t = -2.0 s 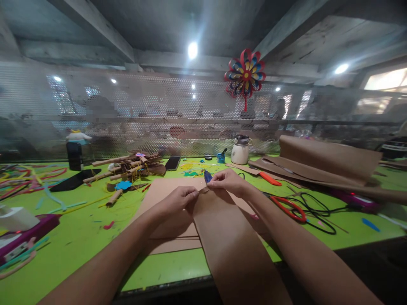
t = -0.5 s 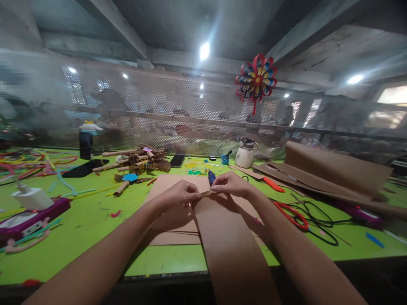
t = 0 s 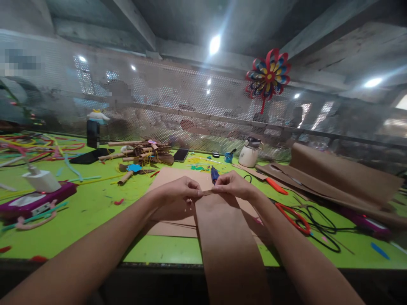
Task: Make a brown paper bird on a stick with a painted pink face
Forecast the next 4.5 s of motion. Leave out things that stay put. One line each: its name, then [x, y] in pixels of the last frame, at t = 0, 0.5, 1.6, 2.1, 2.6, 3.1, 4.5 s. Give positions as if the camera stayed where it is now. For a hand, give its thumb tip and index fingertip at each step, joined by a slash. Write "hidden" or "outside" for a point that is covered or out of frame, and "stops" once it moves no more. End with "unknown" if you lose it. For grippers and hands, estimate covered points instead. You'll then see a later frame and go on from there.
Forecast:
long brown paper strip: [226, 244] [225, 241] [216, 240] [214, 234] [213, 236] [211, 234] [205, 238]
left hand: [207, 195]/[199, 201] [207, 196]/[199, 201] [206, 187]/[197, 194] [205, 183]/[195, 193] [208, 186]/[201, 196] [208, 187]/[199, 196] [205, 185]/[197, 194]
right hand: [213, 190]/[219, 193] [218, 190]/[225, 193] [220, 184]/[223, 189] [220, 179]/[224, 186] [212, 184]/[216, 190] [213, 182]/[216, 190] [212, 187]/[215, 190]

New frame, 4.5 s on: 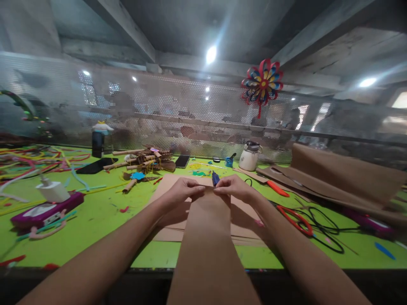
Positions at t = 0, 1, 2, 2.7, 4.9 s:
long brown paper strip: [209, 242] [205, 241] [208, 243] [209, 240] [214, 236]
left hand: [207, 190]/[199, 199] [201, 190]/[201, 190] [208, 192]/[199, 201] [206, 190]/[202, 198] [206, 186]/[206, 193]
right hand: [214, 192]/[217, 195] [215, 190]/[211, 187] [210, 192]/[208, 194] [211, 193]/[208, 192] [213, 187]/[207, 188]

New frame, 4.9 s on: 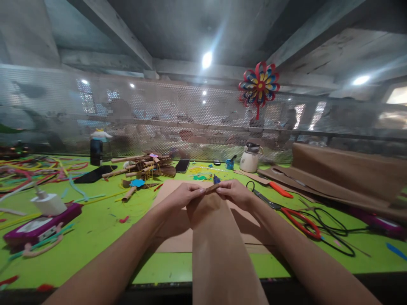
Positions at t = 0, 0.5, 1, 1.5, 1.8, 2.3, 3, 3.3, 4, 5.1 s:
long brown paper strip: [219, 244] [217, 248] [220, 251] [234, 253] [230, 252] [228, 246] [234, 237] [246, 253] [225, 242] [220, 245]
left hand: [208, 191]/[209, 198] [211, 195]/[206, 203] [207, 195]/[196, 204] [209, 197]/[201, 205] [205, 196]/[195, 204] [200, 196]/[198, 200] [206, 191]/[205, 198] [214, 199]/[216, 200] [204, 171]/[207, 176] [208, 193]/[206, 200]
right hand: [215, 192]/[210, 193] [211, 192]/[214, 196] [211, 191]/[214, 195] [217, 191]/[220, 194] [218, 189]/[220, 193] [220, 185]/[223, 192] [225, 192]/[214, 180] [216, 200]/[212, 197] [212, 177]/[215, 176] [218, 196]/[216, 195]

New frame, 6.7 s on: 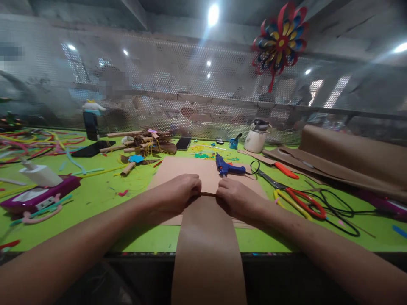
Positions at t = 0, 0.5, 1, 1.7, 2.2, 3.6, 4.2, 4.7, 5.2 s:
long brown paper strip: [208, 247] [209, 246] [208, 250] [208, 245] [213, 248] [220, 242] [252, 226] [242, 242] [210, 245]
left hand: [197, 194]/[197, 197] [200, 200]/[197, 201] [205, 184]/[201, 194] [208, 188]/[209, 192] [201, 195]/[200, 200] [192, 188]/[192, 193] [205, 185]/[206, 191] [214, 188]/[217, 188] [200, 181]/[200, 186]
right hand: [220, 198]/[220, 201] [222, 201]/[222, 204] [222, 203]/[221, 205] [214, 189]/[217, 196] unknown

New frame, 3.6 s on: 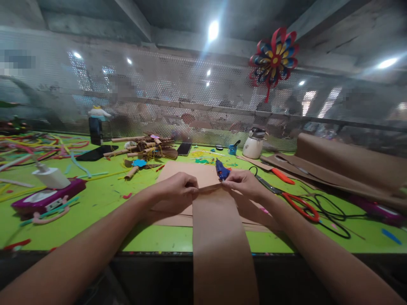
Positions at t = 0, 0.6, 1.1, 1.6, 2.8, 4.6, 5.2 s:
long brown paper strip: [221, 244] [251, 226] [242, 242] [212, 247] [222, 256] stops
left hand: [195, 191]/[194, 197] [207, 188]/[208, 194] [215, 191]/[218, 192] [202, 185]/[201, 190] [207, 193]/[206, 197] [201, 192]/[199, 199] [200, 193]/[198, 198]
right hand: [224, 184]/[227, 190] [227, 181]/[218, 169] [218, 182]/[218, 186] [210, 187]/[211, 189] [221, 200]/[220, 204] unknown

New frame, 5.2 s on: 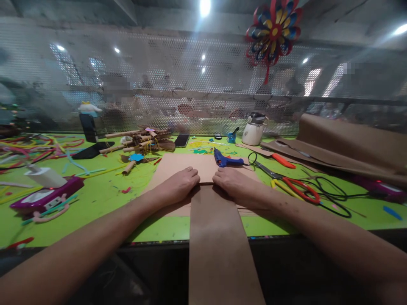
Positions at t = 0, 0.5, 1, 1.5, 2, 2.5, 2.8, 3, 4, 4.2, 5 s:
long brown paper strip: [219, 241] [218, 240] [217, 240] [209, 237] [215, 237] [222, 233] [230, 232] [231, 230] [221, 230] [216, 230] [228, 225]
right hand: [219, 189]/[220, 190] [220, 188]/[220, 189] [221, 189]/[220, 189] [216, 180]/[216, 183] [211, 179]/[220, 185] [218, 175]/[224, 179] [224, 172]/[227, 173] [224, 169]/[229, 172] [221, 172]/[217, 175] [226, 168]/[216, 166] [216, 160]/[217, 163]

